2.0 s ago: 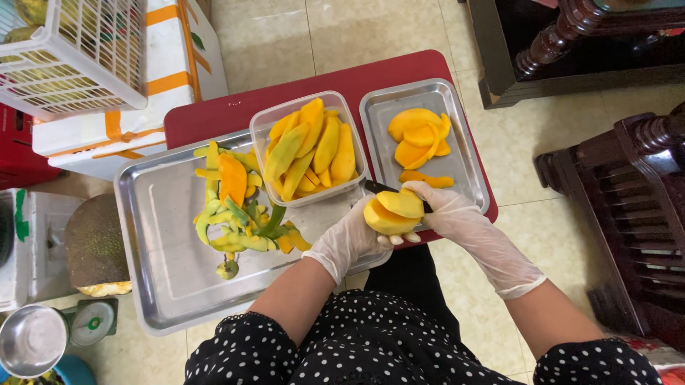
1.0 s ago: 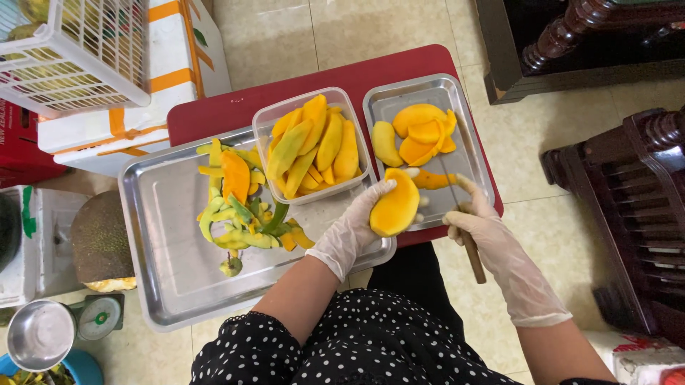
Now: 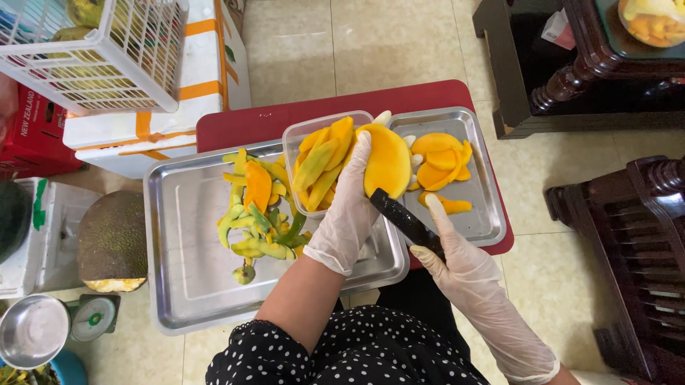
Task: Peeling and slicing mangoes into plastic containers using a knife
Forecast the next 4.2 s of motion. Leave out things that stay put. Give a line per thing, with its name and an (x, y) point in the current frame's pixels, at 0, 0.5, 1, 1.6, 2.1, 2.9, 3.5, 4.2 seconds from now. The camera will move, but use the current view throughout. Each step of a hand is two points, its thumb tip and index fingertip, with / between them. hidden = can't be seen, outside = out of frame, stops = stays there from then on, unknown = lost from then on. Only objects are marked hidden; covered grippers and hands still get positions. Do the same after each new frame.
dark-bladed knife: (417, 230) (421, 232) (422, 216) (416, 215) (421, 218) (424, 213) (418, 207) (428, 210)
peeled mango: (385, 161) (376, 162) (386, 172) (388, 172) (390, 182) (400, 179) (402, 192) (402, 198)
left hand: (372, 110)/(374, 123) (357, 127)/(355, 135) (377, 131)/(370, 130) (384, 132)/(380, 135) (393, 132)/(403, 149) (398, 150)/(408, 130) (397, 159)/(411, 154) (396, 176)/(411, 181)
right hand: (415, 247)/(432, 198) (421, 249)/(432, 201) (416, 228)/(423, 183) (415, 234)/(422, 186) (423, 237)/(428, 186) (428, 235)/(430, 182) (417, 231)/(429, 174) (417, 230)/(425, 177)

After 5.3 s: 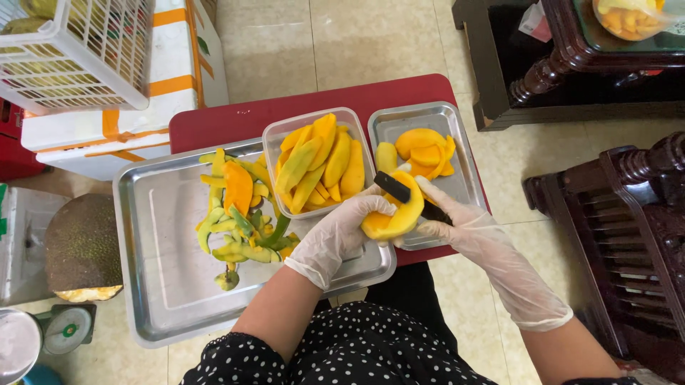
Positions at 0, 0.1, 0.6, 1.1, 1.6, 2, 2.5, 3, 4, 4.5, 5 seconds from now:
dark-bladed knife: (426, 207) (427, 206) (430, 205) (453, 204) (469, 199) (409, 196) (391, 192) (444, 170) (379, 230) (377, 227) (366, 214)
peeled mango: (393, 209) (394, 209) (410, 228) (417, 250) (410, 244) (373, 245) (349, 243) (348, 235) (358, 176) (366, 169) (362, 167)
thin curved mango strip: (410, 212) (411, 213) (427, 219) (412, 227) (386, 197) (386, 197) (382, 196) (429, 186) (441, 193) stops
left hand: (403, 211)/(408, 183) (401, 213)/(407, 190) (416, 223)/(433, 226) (419, 252)/(432, 258) (424, 239)/(426, 218) (385, 237)/(389, 214) (353, 227)/(354, 210) (353, 205)/(354, 204) (334, 144)/(344, 152) (341, 144)/(360, 139) (344, 142)/(364, 136)
right hand: (414, 223)/(417, 175) (413, 223)/(416, 174) (427, 222)/(418, 193) (450, 214)/(449, 202) (456, 211)/(465, 190) (394, 213)/(415, 165) (392, 208)/(400, 163) (414, 177)/(449, 137) (385, 252)/(395, 202) (379, 246)/(393, 198) (364, 228)/(379, 172)

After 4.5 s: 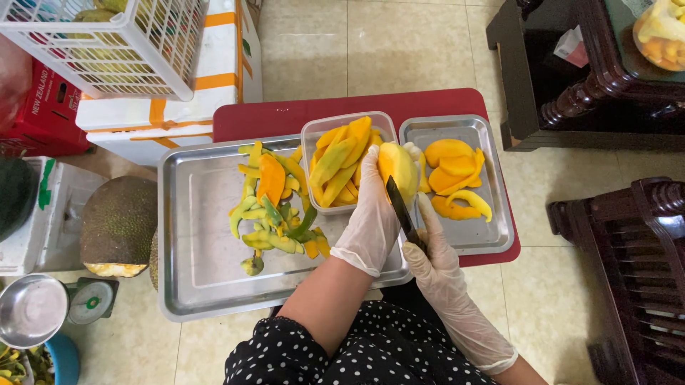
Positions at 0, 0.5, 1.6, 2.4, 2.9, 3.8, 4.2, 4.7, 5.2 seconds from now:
dark-bladed knife: (408, 227) (402, 211) (409, 220) (412, 221) (421, 233) (418, 231) (423, 220) (427, 226) (432, 219)
peeled mango: (397, 173) (396, 169) (410, 205) (405, 213) (403, 220) (396, 221) (398, 224) (402, 229) (405, 229)
large oval mango slice: hidden hidden hidden (410, 212) (411, 217) (408, 217) (405, 223) (407, 229) (412, 229)
left hand: (376, 147)/(394, 144) (382, 143)/(401, 140) (448, 175)/(443, 170) (414, 173)/(419, 185) (401, 169)/(415, 187) (378, 161)/(425, 175) (415, 191)/(419, 173) (433, 211)/(430, 183) (432, 214)/(430, 185)
right hand: (408, 245)/(426, 200) (399, 224)/(418, 172) (411, 239)/(429, 186) (408, 245)/(423, 189) (416, 239)/(418, 185) (421, 227)/(416, 181) (412, 243)/(424, 182) (414, 250)/(421, 185) (407, 232)/(422, 177)

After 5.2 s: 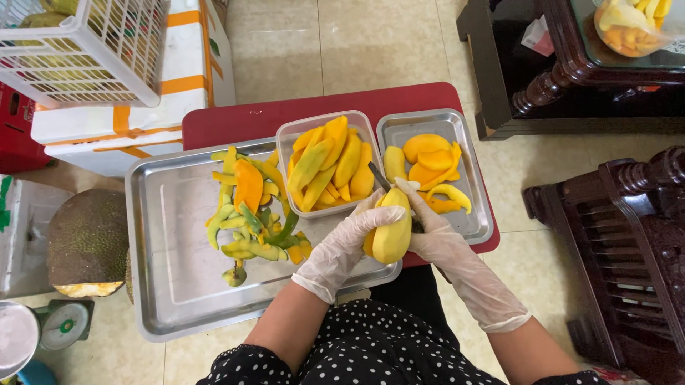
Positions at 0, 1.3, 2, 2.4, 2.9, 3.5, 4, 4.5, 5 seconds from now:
dark-bladed knife: (411, 217) (455, 198) (435, 245) (417, 243) (399, 242) (388, 232) (379, 222) (377, 215) (386, 222)
peeled mango: (385, 229) (410, 214) (397, 186) (381, 184) (363, 185) (362, 186) (364, 185) (369, 199) (373, 205)
large oval mango slice: (392, 228) (438, 218) (436, 212) stops
left hand: (410, 212)/(408, 182) (439, 175)/(424, 180) (382, 149)/(412, 144) (361, 148)/(393, 146) (349, 148)/(379, 140) (351, 152)/(378, 137) (354, 152)/(377, 132) (363, 164)/(387, 155) (363, 165)/(387, 155)
right hand: (387, 232)/(399, 175) (442, 208)/(455, 181) (446, 271)/(447, 214) (425, 268)/(433, 208) (406, 265)/(413, 209) (389, 249)/(393, 199) (374, 238)/(384, 184) (368, 229)/(388, 170) (375, 240)/(390, 184)

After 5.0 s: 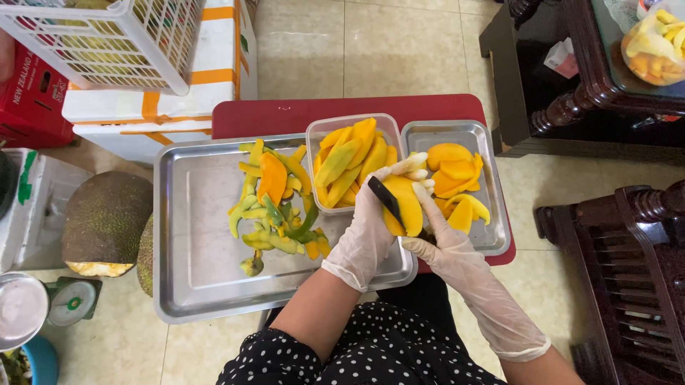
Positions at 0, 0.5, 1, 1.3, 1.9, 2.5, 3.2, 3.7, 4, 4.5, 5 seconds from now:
dark-bladed knife: (412, 222) (408, 227) (416, 227) (413, 222) (414, 222) (409, 217) (422, 207) (429, 205) (440, 210) stops
peeled mango: (400, 205) (398, 216) (400, 215) (399, 216) (393, 218) (384, 220) (393, 217) (405, 222) (412, 225) (417, 224) (413, 205)
long crescent mango slice: hidden hidden (408, 215) (408, 215) (402, 218) (391, 219) hidden hidden hidden hidden hidden
left hand: (394, 166)/(419, 157) (395, 180)/(422, 179) (395, 179)/(420, 177) (394, 176)/(408, 177) (384, 177)/(411, 179) (378, 182)/(407, 176) (397, 181)/(399, 182) (415, 199)/(406, 198) (424, 205)/(416, 201) (430, 211)/(433, 204) (413, 188)/(408, 174)
right hand: (401, 239)/(418, 186) (392, 244)/(408, 190) (391, 247)/(408, 193) (389, 243)/(404, 190) (398, 232)/(407, 191) (392, 225)/(400, 186) (398, 219)/(411, 178) (415, 221)/(424, 190) (427, 227)/(435, 187) (440, 223)/(441, 189) (423, 217)/(440, 192)

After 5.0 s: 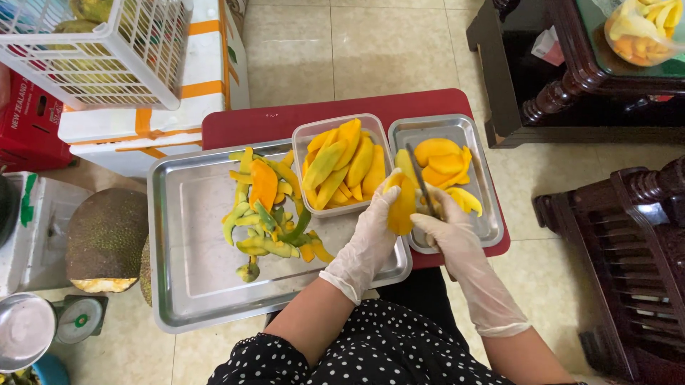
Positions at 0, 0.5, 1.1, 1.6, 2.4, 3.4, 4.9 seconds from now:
dark-bladed knife: (428, 203) (468, 209) (465, 206) (449, 195) (415, 218) (394, 242) (290, 237)
peeled mango: (399, 203) (396, 205) (372, 216) (357, 228) (256, 228) stops
long crescent mango slice: hidden (453, 206) (456, 201) (433, 198) (391, 215) (348, 206) (267, 241)
left hand: (399, 187)/(394, 173) (385, 185)/(399, 178) (356, 194)/(384, 197) (340, 206)/(369, 209) (309, 214)/(303, 192) (350, 224)/(347, 186) (269, 261)/(266, 233)
right hand: (410, 214)/(427, 189) (465, 212)/(446, 192) (468, 213)/(443, 194) (444, 213)/(421, 193) (396, 231)/(414, 175) (398, 267)/(407, 207) (288, 253)/(278, 211)

